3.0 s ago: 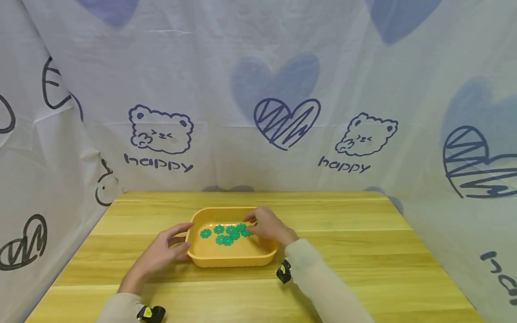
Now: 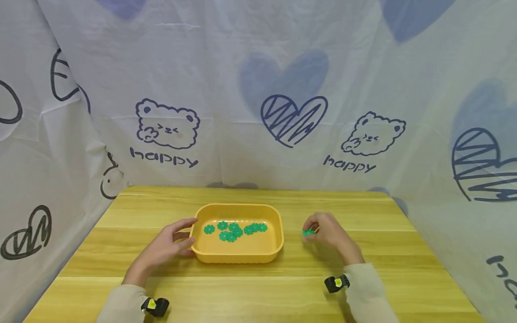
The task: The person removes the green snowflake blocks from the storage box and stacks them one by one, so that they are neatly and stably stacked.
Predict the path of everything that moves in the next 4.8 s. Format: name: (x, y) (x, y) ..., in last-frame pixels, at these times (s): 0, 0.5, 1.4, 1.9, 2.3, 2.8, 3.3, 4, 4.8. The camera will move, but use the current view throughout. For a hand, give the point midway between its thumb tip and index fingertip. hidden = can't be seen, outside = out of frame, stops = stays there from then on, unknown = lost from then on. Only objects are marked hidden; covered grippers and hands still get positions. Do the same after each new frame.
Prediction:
green snowflake block: (309, 233) (312, 239) (312, 243) stops
right hand: (300, 232) (303, 237) (302, 241) (302, 242) (302, 242) (292, 226) (257, 220) (247, 228) (247, 229)

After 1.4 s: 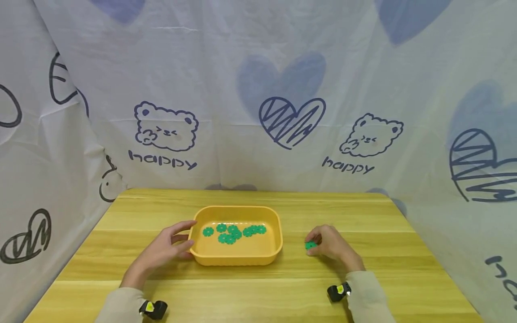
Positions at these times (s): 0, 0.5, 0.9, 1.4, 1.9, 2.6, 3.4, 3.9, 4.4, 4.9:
right hand: (301, 243) (302, 243) (302, 244) (291, 227) (256, 222) (246, 230) (247, 231) (246, 231) (244, 236) (245, 237)

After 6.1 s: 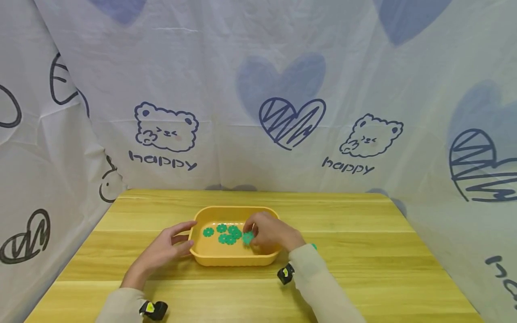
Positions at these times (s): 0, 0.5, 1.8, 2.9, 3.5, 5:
green snowflake block: (248, 238) (268, 230) (318, 240) (323, 247) (323, 247) (311, 246)
right hand: (247, 234) (267, 227) (314, 237) (318, 245) (317, 244) (307, 243)

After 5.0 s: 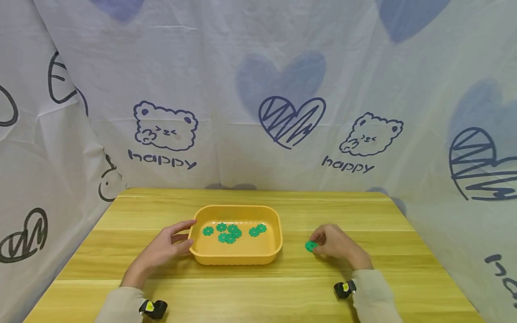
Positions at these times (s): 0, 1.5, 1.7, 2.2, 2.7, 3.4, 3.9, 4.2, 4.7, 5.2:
right hand: (306, 242) (304, 241) (304, 241) (304, 241) (305, 238) (277, 223) (253, 227) (250, 228) (251, 229) (250, 233)

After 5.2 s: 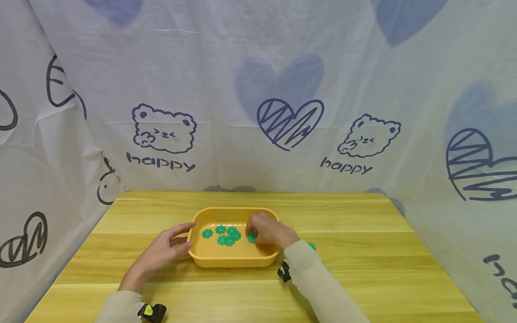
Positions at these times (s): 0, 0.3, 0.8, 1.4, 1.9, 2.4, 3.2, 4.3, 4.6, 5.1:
green snowflake block: (252, 239) (250, 240) (257, 234) (280, 230) (295, 233) (307, 241) (310, 245) stops
right hand: (249, 235) (247, 236) (254, 231) (276, 228) (291, 231) (302, 237) (304, 241) (304, 243) (304, 243) (299, 233)

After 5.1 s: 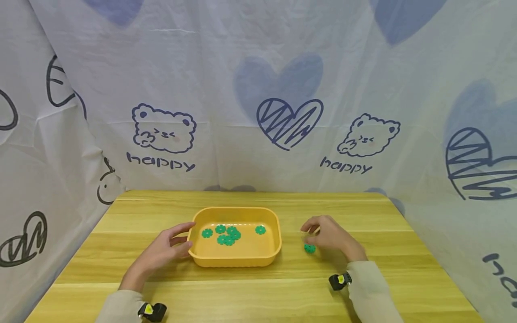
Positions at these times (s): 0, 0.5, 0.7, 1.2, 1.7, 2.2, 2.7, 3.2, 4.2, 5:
green snowflake block: (236, 235) (236, 235) (236, 235) (236, 235) (236, 235) (235, 237) (239, 238) (242, 241) (266, 232) (299, 236)
right hand: (298, 232) (271, 223) (259, 225) (243, 231) (236, 233) (234, 234) (236, 236) (240, 238) (263, 229) (295, 233)

